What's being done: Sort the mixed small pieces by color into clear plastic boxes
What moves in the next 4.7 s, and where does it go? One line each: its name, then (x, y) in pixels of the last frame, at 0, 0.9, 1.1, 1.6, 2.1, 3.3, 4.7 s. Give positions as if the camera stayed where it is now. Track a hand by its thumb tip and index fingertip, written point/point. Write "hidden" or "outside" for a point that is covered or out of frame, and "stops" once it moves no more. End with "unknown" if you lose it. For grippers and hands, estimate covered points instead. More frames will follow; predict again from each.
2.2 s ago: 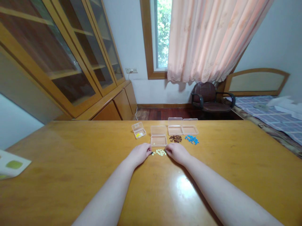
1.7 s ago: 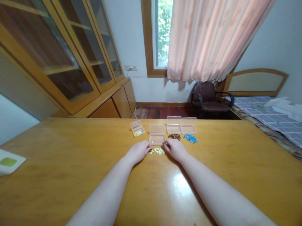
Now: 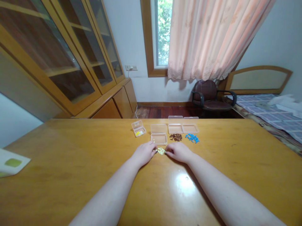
left hand: (155, 150)/(156, 150) (155, 150)/(155, 150) (155, 149)/(155, 149) (156, 147)/(155, 148) (150, 139)/(151, 140) (153, 149)/(152, 150) (160, 150)/(163, 149)
right hand: (166, 153)/(166, 152) (168, 151)/(167, 152) (168, 150)/(167, 152) (168, 151)/(168, 153) (167, 151)/(167, 151) (168, 150)/(169, 151) (172, 146)/(172, 146)

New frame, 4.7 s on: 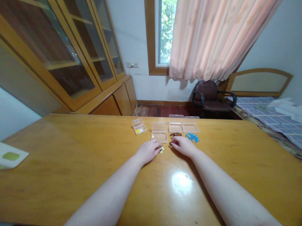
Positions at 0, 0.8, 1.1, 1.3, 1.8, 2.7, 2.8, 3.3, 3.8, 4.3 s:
left hand: (160, 149)/(162, 147) (160, 149)/(163, 149) (159, 147)/(161, 147) (157, 146)/(158, 146) (146, 148)/(147, 148) (152, 139)/(154, 138) (151, 140)/(153, 139) (153, 147)/(153, 148) stops
right hand: (172, 145)/(172, 145) (167, 147)/(167, 148) (166, 147)/(167, 148) (167, 141)/(167, 142) (167, 143)/(166, 143) (164, 150)/(164, 151) (164, 150)/(164, 151) (168, 141)/(167, 142) (164, 149)/(163, 150) (164, 150)/(163, 151)

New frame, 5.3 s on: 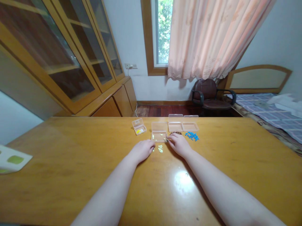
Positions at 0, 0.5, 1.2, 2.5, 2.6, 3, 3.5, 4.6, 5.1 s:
left hand: (153, 147)/(155, 148) (153, 148)/(155, 148) (151, 139)/(154, 136) (155, 146)/(155, 148) (155, 147)/(155, 148) (156, 151)/(155, 150) (156, 143)/(156, 144) (163, 154)/(164, 153) (162, 152)/(161, 152)
right hand: (168, 140)/(166, 140) (167, 144)/(166, 144) (163, 153)/(161, 153) (165, 150)/(166, 151) (165, 149)/(166, 151) (167, 140)/(166, 141) (167, 145)/(166, 146) stops

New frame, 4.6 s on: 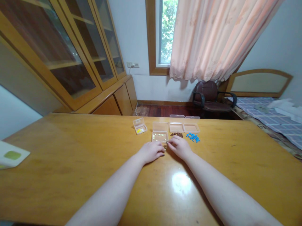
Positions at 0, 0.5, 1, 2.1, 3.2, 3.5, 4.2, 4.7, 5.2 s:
left hand: (163, 154)/(164, 153) (162, 153)/(161, 152) (156, 139)/(157, 138) (160, 152)/(160, 151) (156, 140)/(157, 139) (159, 147)/(158, 148) stops
right hand: (168, 143)/(167, 145) (168, 145)/(167, 146) (167, 149)/(165, 150) (166, 150)/(165, 151) (165, 150)/(165, 152) (165, 146)/(165, 147) (165, 148)/(162, 147) (166, 146)/(165, 147) (166, 146)/(167, 148)

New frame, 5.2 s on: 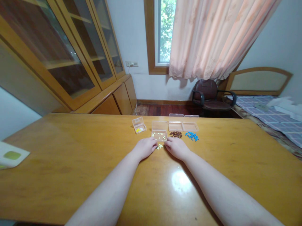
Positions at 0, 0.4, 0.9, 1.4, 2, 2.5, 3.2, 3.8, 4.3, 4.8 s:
left hand: (156, 145)/(156, 147) (156, 144)/(155, 145) (155, 147)/(154, 149) (155, 146)/(156, 147) (153, 137)/(155, 136) (160, 145)/(161, 141) (157, 146)/(159, 146) (158, 146)/(159, 147) stops
right hand: (166, 145)/(166, 147) (168, 139)/(166, 139) (163, 148)/(163, 148) (162, 149)/(163, 148) (163, 148)/(164, 148) (164, 144)/(164, 144) (164, 147)/(164, 147) (165, 146)/(164, 147) (168, 141)/(165, 140) (164, 149)/(161, 149)

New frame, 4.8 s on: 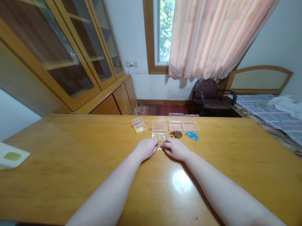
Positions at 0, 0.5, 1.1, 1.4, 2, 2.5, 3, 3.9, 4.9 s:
small pale yellow pieces: (159, 148) (160, 148) (160, 136) stops
left hand: (157, 145)/(157, 147) (158, 144)/(157, 145) (156, 147)/(156, 148) (156, 145)/(156, 147) (154, 139)/(156, 135) (157, 149)/(158, 149) (156, 147)/(157, 148) (155, 139)/(156, 137) (159, 150)/(159, 150)
right hand: (164, 149)/(161, 149) (164, 148)/(163, 149) (167, 142)/(166, 143) (168, 139)/(166, 139) (162, 150)/(158, 148) (164, 148)/(161, 148) (164, 149)/(164, 150) (162, 152)/(161, 150) (167, 146)/(166, 146)

